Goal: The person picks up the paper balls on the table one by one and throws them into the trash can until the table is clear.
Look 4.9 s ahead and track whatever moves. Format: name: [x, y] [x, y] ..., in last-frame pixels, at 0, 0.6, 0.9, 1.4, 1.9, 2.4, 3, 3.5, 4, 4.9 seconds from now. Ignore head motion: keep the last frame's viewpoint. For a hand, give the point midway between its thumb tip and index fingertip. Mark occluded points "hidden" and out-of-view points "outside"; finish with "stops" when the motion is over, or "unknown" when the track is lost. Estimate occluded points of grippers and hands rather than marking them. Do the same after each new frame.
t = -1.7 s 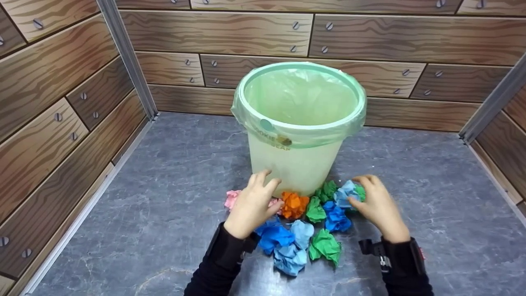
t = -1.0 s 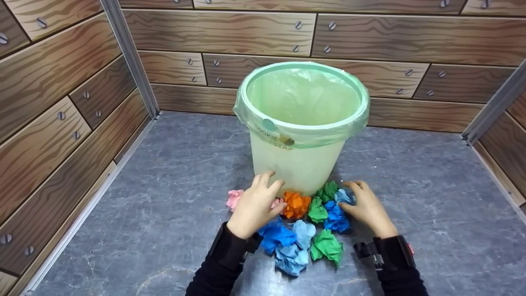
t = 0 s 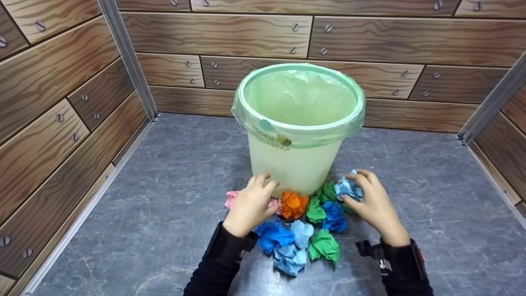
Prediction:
light blue paper ball: [348, 188] [342, 190] [340, 188] [359, 117] [332, 103] hidden hidden hidden hidden hidden
right hand: [350, 189] [344, 195] [344, 194] [365, 125] [343, 96] [344, 108] [350, 162] [337, 193] [337, 195] [334, 198]

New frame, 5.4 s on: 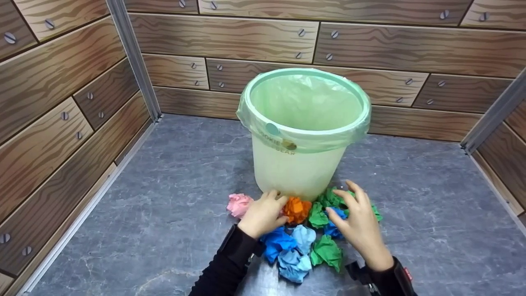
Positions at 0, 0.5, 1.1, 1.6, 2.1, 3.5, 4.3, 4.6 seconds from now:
pink paper ball: [283, 213] [287, 216] [287, 216] [287, 217] [284, 218] [277, 189] [291, 156] [300, 115]
left hand: [295, 210] [300, 208] [299, 208] [300, 211] [295, 211] [285, 189] [296, 157] [305, 119]

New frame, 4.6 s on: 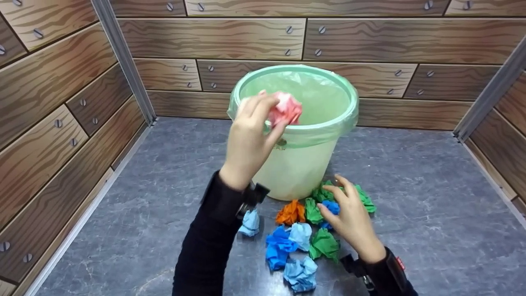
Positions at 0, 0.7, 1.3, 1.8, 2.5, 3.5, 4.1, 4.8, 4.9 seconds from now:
light blue paper ball: [300, 275] [300, 275] [300, 275] [300, 275] [300, 275] [295, 270] [297, 257] [327, 219] [331, 216]
left hand: [291, 114] [295, 113] [286, 181] [280, 191] [278, 192] [278, 193] [279, 194] stops
right hand: [327, 199] [328, 200] [326, 201] [326, 202] [307, 265] [301, 267] [305, 251] [333, 219] [336, 216]

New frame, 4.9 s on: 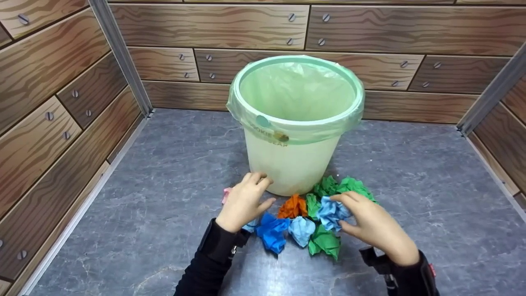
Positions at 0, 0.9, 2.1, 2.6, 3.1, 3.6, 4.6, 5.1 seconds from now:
light blue paper ball: [333, 213] [350, 157] hidden hidden hidden hidden hidden hidden
dark blue paper ball: [272, 233] [272, 233] [272, 233] [272, 233] [272, 233] [272, 233] [272, 233] [279, 240]
left hand: [281, 194] [279, 194] [279, 195] [279, 195] [278, 194] [278, 195] [287, 235] [288, 236]
right hand: [339, 213] [363, 160] [351, 95] [357, 134] [334, 173] [331, 179] stops

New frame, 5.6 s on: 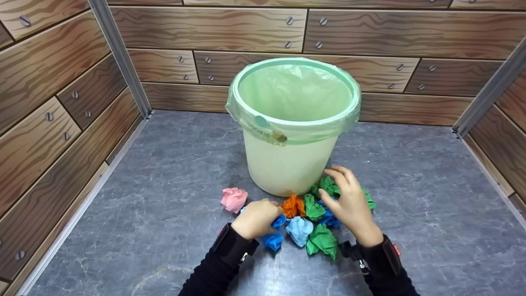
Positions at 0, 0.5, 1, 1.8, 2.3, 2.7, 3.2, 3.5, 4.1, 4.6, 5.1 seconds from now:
dark blue paper ball: [275, 233] [270, 216] [269, 207] [289, 105] [283, 103] hidden hidden hidden hidden hidden hidden
green paper ball: [367, 199] [367, 199] [367, 199] [367, 199] [367, 199] [367, 199] [367, 199] [367, 199] [367, 199] [367, 199] [347, 190]
left hand: [284, 227] [279, 211] [277, 199] [293, 99] [293, 94] [292, 104] [292, 163] [289, 181] [284, 190] stops
right hand: [329, 184] [327, 184] [325, 187] [325, 188] [326, 188] [326, 188] [325, 189] [325, 190] [325, 190] [342, 184] [355, 193]

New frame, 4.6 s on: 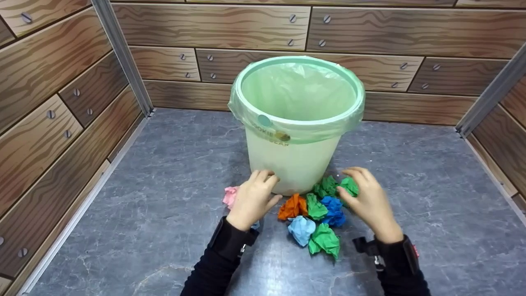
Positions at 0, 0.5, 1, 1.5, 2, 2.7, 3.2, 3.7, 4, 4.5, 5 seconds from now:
green paper ball: [350, 188] [352, 190] [350, 192] [349, 191] [355, 181] [345, 186] [348, 182] [358, 116] [337, 90] hidden hidden
right hand: [345, 183] [357, 193] [354, 198] [356, 196] [361, 187] [348, 193] [353, 192] [363, 130] [350, 100] [344, 106] [350, 156]

